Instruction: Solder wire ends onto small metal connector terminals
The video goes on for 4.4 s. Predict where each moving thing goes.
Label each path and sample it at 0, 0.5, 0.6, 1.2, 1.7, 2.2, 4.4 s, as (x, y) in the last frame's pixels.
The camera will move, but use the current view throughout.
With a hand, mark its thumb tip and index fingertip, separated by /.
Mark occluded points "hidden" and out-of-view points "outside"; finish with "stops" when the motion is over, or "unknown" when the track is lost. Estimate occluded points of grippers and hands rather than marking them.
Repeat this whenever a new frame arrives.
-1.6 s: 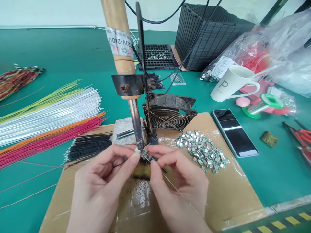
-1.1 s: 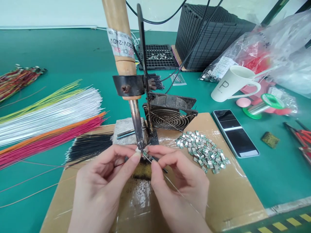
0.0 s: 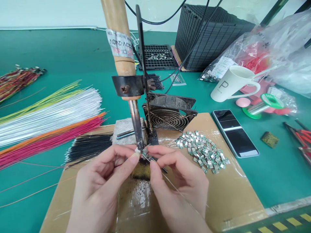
small metal connector with attached wires: (144, 154) (144, 154) (144, 154) (144, 154) (144, 154) (145, 155) (141, 199)
thin silver solder wire: (173, 184) (173, 185) (173, 185) (172, 185) (173, 185) (173, 185) (188, 211)
left hand: (141, 156)/(135, 158) (139, 157)/(135, 161) (138, 157)/(135, 160) (140, 155)/(136, 160) (140, 157)/(135, 161) (143, 157)/(138, 162) (130, 209)/(126, 211)
right hand: (152, 168)/(151, 174) (153, 167)/(152, 175) (153, 167)/(152, 175) (152, 167)/(151, 174) (153, 167)/(150, 174) (153, 167)/(151, 174) (161, 174)/(157, 184)

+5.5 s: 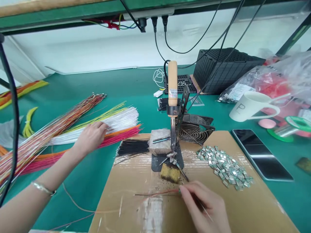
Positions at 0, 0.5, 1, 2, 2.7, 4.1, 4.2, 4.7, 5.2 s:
small metal connector with attached wires: (179, 190) hidden hidden (172, 189) (175, 187) stops
thin silver solder wire: (204, 210) hidden hidden (195, 202) (200, 204) (202, 206) (201, 202) (199, 197) (199, 198)
single white wire: hidden (63, 133) (79, 146) (94, 163) (108, 164) (111, 164) (111, 164) (113, 166) (112, 167)
left hand: (115, 130)/(111, 129) (108, 129)/(103, 129) (131, 150)/(123, 161) (166, 185)/(168, 195) (170, 182)/(171, 189) (171, 184)/(173, 190) (172, 184)/(172, 190) (166, 186)/(166, 189) (168, 187)/(165, 187)

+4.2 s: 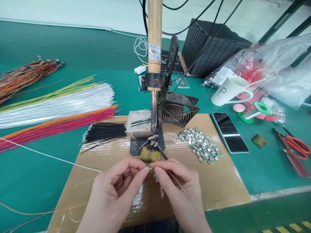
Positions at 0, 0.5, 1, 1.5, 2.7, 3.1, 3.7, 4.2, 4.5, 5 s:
small metal connector with attached wires: (154, 173) (152, 174) (152, 173) (155, 170) (158, 167) (157, 158) (155, 149) (154, 141) (154, 140) (154, 138)
thin silver solder wire: (178, 183) (177, 179) (177, 180) (182, 179) (186, 179) (182, 178) (178, 173) (176, 162) (176, 161) (176, 159)
single white wire: (56, 158) (60, 160) (61, 161) (56, 159) (80, 163) (85, 160) (89, 155) (92, 148) (93, 146) (92, 145)
left hand: (149, 170)/(149, 176) (143, 172)/(142, 175) (145, 173)/(142, 173) (145, 166)/(143, 168) (158, 168)/(156, 173) (156, 161)/(153, 163) (154, 149)/(148, 153) (153, 141)/(148, 146) (152, 140)/(146, 144) (151, 139)/(146, 143)
right hand: (154, 169)/(148, 167) (152, 168)/(149, 173) (154, 167)/(150, 173) (156, 163)/(153, 165) (161, 161)/(154, 163) (176, 168)/(175, 174) (163, 160)/(166, 164) (162, 150)/(164, 154) (162, 148)/(163, 151) (162, 146)/(163, 149)

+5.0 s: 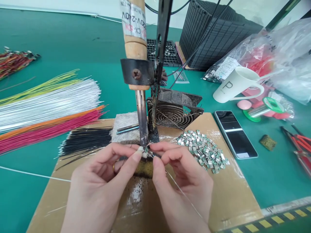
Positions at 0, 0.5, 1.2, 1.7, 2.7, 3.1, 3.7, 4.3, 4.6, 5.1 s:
single white wire: (48, 177) (47, 176) (43, 175) (41, 175) stops

